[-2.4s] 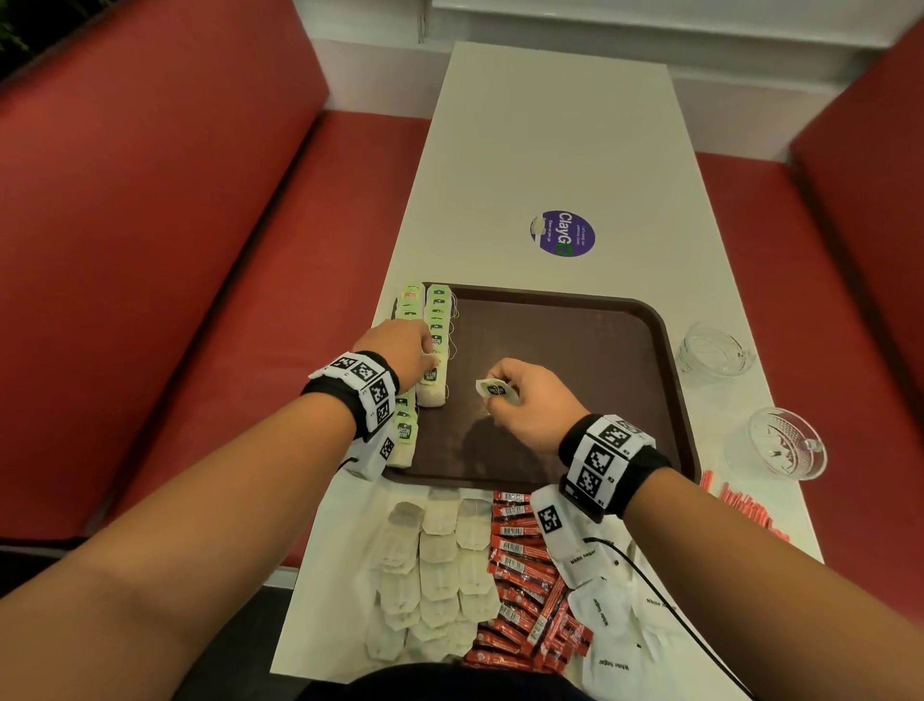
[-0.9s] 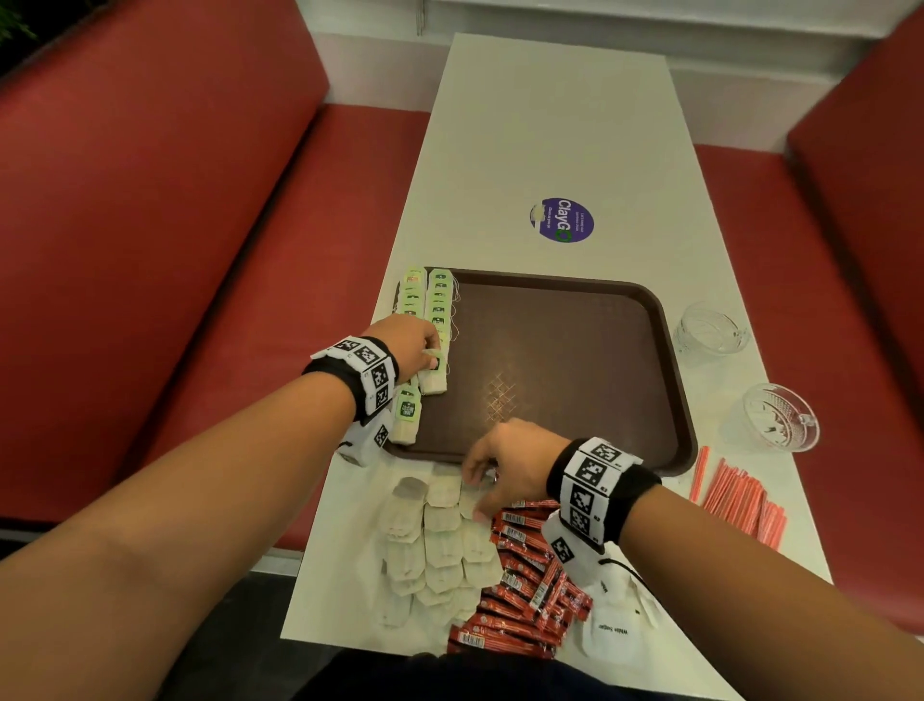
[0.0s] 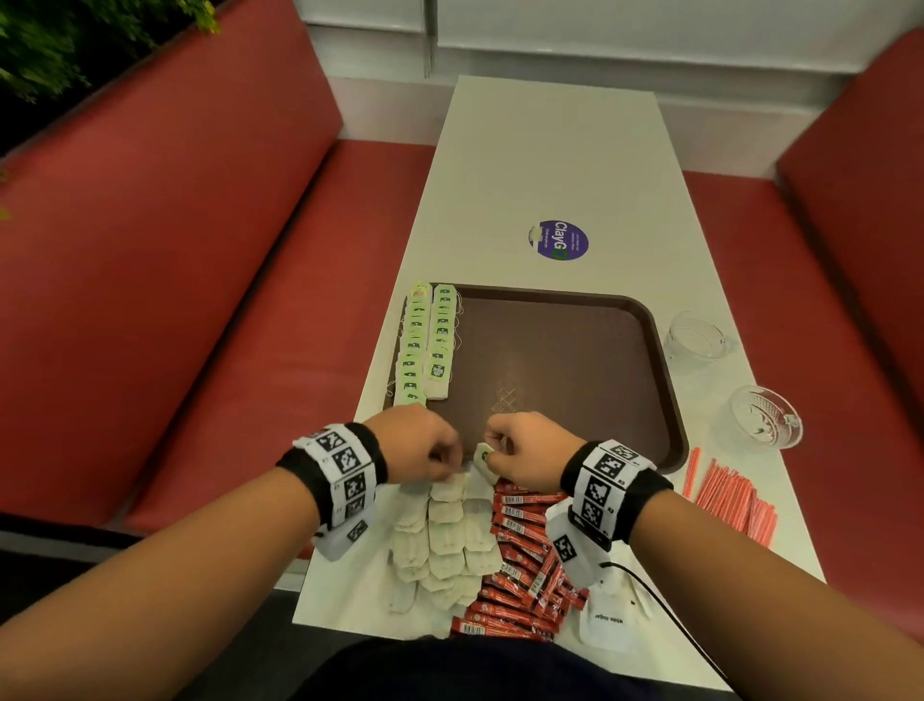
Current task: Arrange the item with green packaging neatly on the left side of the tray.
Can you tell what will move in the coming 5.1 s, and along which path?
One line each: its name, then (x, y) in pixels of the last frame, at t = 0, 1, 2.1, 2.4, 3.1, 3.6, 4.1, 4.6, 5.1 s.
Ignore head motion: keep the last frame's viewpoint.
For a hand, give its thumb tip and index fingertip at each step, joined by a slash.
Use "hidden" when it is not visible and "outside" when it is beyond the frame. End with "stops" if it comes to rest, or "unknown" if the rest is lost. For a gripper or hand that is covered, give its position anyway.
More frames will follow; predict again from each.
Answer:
green-tagged tea bag: (449, 483) (472, 416) (444, 390) (445, 389) hidden hidden hidden hidden hidden
green-tagged tea bag: (484, 460) (492, 413) (505, 389) (493, 385) (444, 401) (446, 397) (439, 393) (439, 393) hidden
green-tagged tea bag: (446, 510) (446, 510) (446, 510) (446, 510) (446, 510) (446, 510) (447, 514) (457, 486) (459, 423)
green-tagged tea bag: hidden (477, 520) (477, 520) (477, 520) (477, 520) (477, 520) (476, 524) (485, 479) (489, 416)
left hand: (453, 474)/(456, 464) (468, 399)/(472, 407) (446, 403)/(444, 385) (475, 358)/(465, 365) (441, 384)/(440, 387) (451, 414)/(449, 392) (450, 522)/(449, 498) (452, 483)/(453, 476) (456, 411)/(462, 411)
right hand: (490, 458)/(501, 457) (474, 425)/(481, 425) (495, 399)/(500, 390) (481, 393)/(484, 391) (476, 438)/(478, 402) (475, 533)/(479, 503) (484, 556)/(469, 515) (481, 492)/(483, 487) (466, 432)/(470, 421)

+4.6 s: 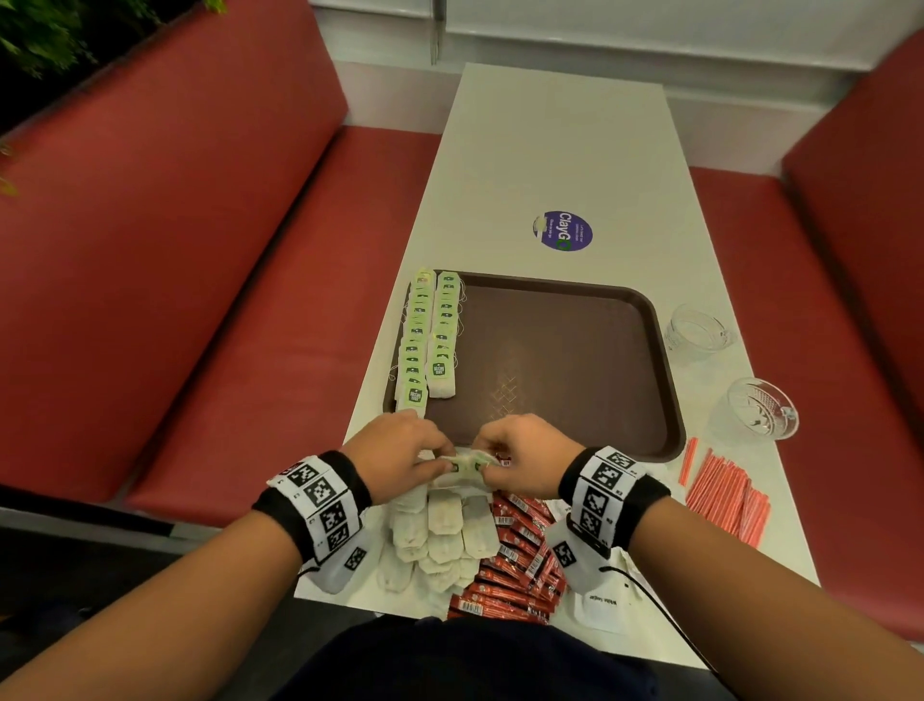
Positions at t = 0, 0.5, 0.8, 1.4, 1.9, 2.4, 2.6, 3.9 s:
green-tagged tea bag: (458, 468) (461, 406) (456, 387) (442, 390) (444, 386) (443, 381) (442, 379) hidden
green-tagged tea bag: (485, 463) (491, 400) (490, 390) (505, 388) (499, 386) (489, 372) (475, 355) (443, 399)
green-tagged tea bag: hidden hidden hidden hidden hidden (487, 389) (509, 376) (509, 393)
left hand: (453, 465)/(454, 458) (459, 394)/(465, 395) (447, 373)/(452, 374) (449, 384)/(441, 372) (453, 391)/(448, 375) (477, 351)/(478, 356) (464, 335)/(467, 339) (442, 416)/(441, 395)
right hand: (481, 474)/(483, 470) (468, 416)/(472, 405) (471, 398)/(470, 392) (495, 393)/(497, 391) (490, 388)/(489, 387) (482, 395)/(483, 380) (506, 386)/(486, 381) (508, 395)/(503, 391)

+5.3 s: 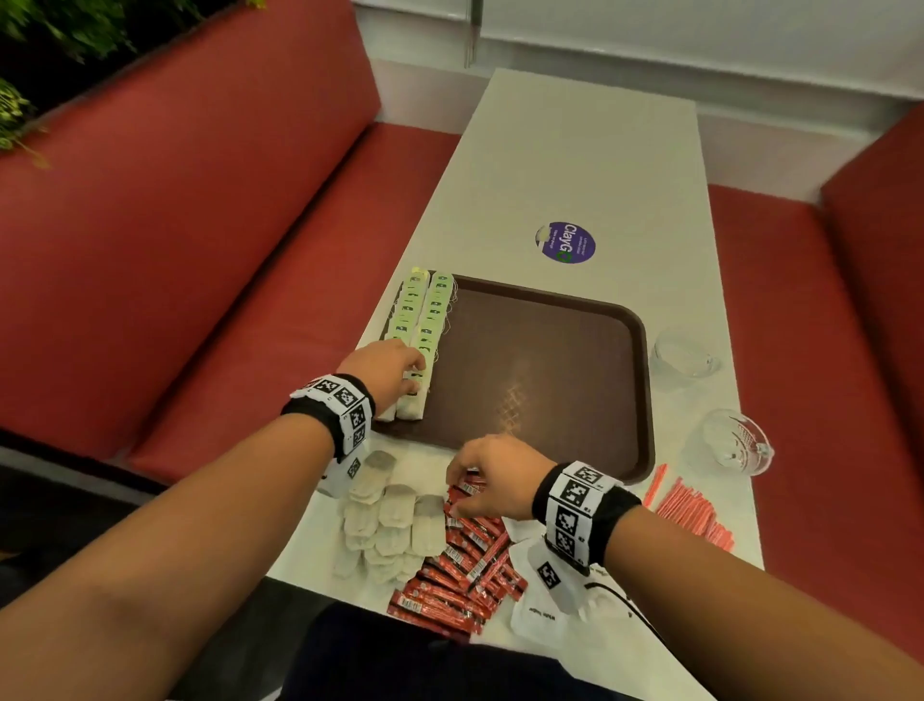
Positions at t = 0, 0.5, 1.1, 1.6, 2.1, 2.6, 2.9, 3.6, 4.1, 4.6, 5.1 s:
green-tagged tea bag: (371, 476) (371, 476) (389, 483) (405, 489) (421, 432) (432, 390) (435, 365) (414, 407) stops
green-tagged tea bag: (427, 525) (427, 525) (432, 495) (438, 466) (466, 438) (475, 392) (462, 376) (464, 369) (458, 360) (468, 313) (463, 290)
left hand: (418, 383)/(420, 372) (419, 416)/(421, 401) (386, 510)/(394, 494) (407, 499)/(411, 488) (418, 427)/(427, 424) (422, 381)/(425, 379) (431, 358)/(434, 356) (418, 422)/(410, 405) (450, 372)/(445, 367) (465, 309)/(469, 309) (462, 286)/(459, 275)
right hand: (451, 508)/(449, 484) (419, 556)/(420, 504) (423, 506)/(423, 485) (443, 480)/(430, 448) (457, 442)/(463, 433) (460, 395)/(466, 388) (431, 378)/(443, 382) (457, 380)/(456, 378) (448, 365)/(453, 356) (461, 352)/(476, 339) (469, 453)/(466, 444)

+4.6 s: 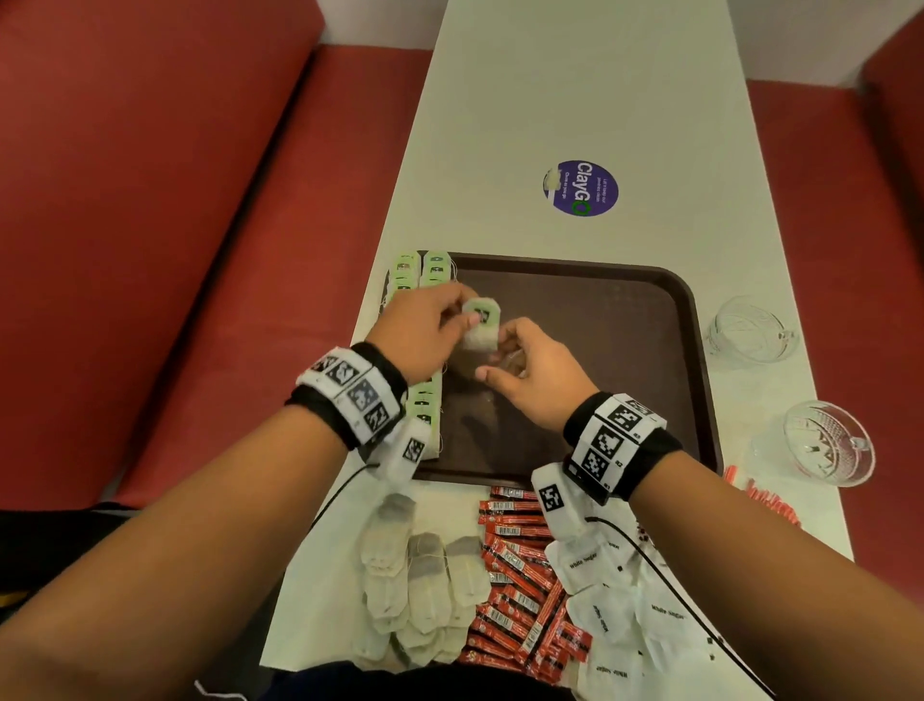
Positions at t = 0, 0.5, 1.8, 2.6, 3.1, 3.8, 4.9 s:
green-tagged tea bag: (481, 322) (462, 275) (462, 264) stops
green-tagged tea bag: hidden hidden hidden (439, 528) (463, 474) (476, 417) (461, 284)
green-tagged tea bag: hidden hidden hidden hidden (484, 453) (513, 403) (536, 351)
left hand: (474, 314)/(479, 313) (461, 268)/(456, 253) (439, 662)/(422, 599) (435, 507)/(432, 507) (451, 454)/(455, 455) (473, 397)/(475, 400) (458, 289)/(444, 268)
right hand: (477, 370)/(492, 348) (500, 489)/(495, 475) (469, 626)/(456, 579) (468, 488)/(482, 496) (456, 471)/(473, 467) (483, 419)/(481, 421) (531, 359)/(525, 361)

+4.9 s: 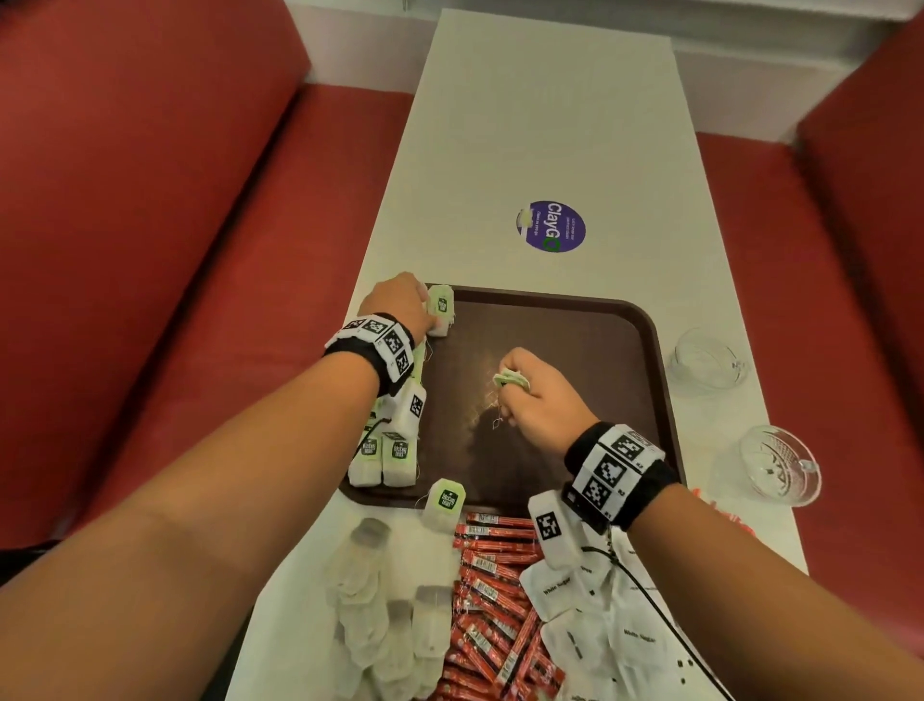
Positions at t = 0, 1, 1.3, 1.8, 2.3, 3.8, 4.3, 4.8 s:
green-tagged tea bag: (445, 504) (445, 504) (445, 504) (460, 472) (469, 397) (448, 335) stops
green-tagged tea bag: (510, 379) (518, 382) (523, 386) (501, 423) (501, 403) (506, 373) (500, 349) (460, 339)
left hand: (436, 318)/(422, 298) (454, 309)/(444, 306) (479, 382)/(474, 377) (461, 466)/(456, 456) (466, 388)/(466, 384) (470, 311)/(461, 300) (497, 340)/(491, 340) (456, 324)/(470, 320)
right hand: (505, 386)/(500, 388) (509, 394)/(506, 391) (512, 398)/(504, 395) (485, 452)/(473, 437) (470, 418)/(477, 413) (501, 372)/(499, 370) (478, 376)/(491, 373) (475, 368)/(477, 376)

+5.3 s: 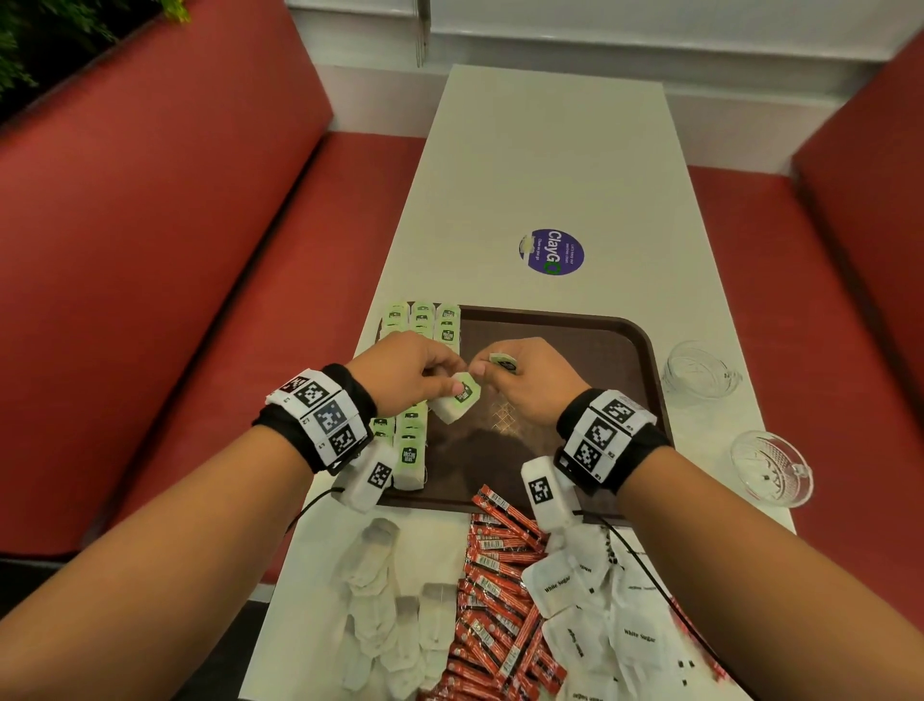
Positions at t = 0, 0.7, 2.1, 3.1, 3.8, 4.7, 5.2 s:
green-tagged tea bag: (456, 396) (460, 357) (447, 350) hidden hidden hidden hidden
green-tagged tea bag: (504, 361) (492, 371) (499, 365) (485, 357) (448, 362) (441, 367) (441, 367)
left hand: (463, 386)/(466, 376) (457, 355)/(465, 356) (446, 340)/(441, 329) (473, 343)/(478, 343) (455, 342)/(439, 341) (394, 511)/(387, 501) (352, 560)/(364, 545)
right hand: (474, 363)/(473, 375) (465, 368)/(474, 398) (495, 366)/(500, 373) (477, 368)/(482, 369) (462, 506)/(466, 485) (463, 512)/(463, 509) (375, 563)/(372, 523)

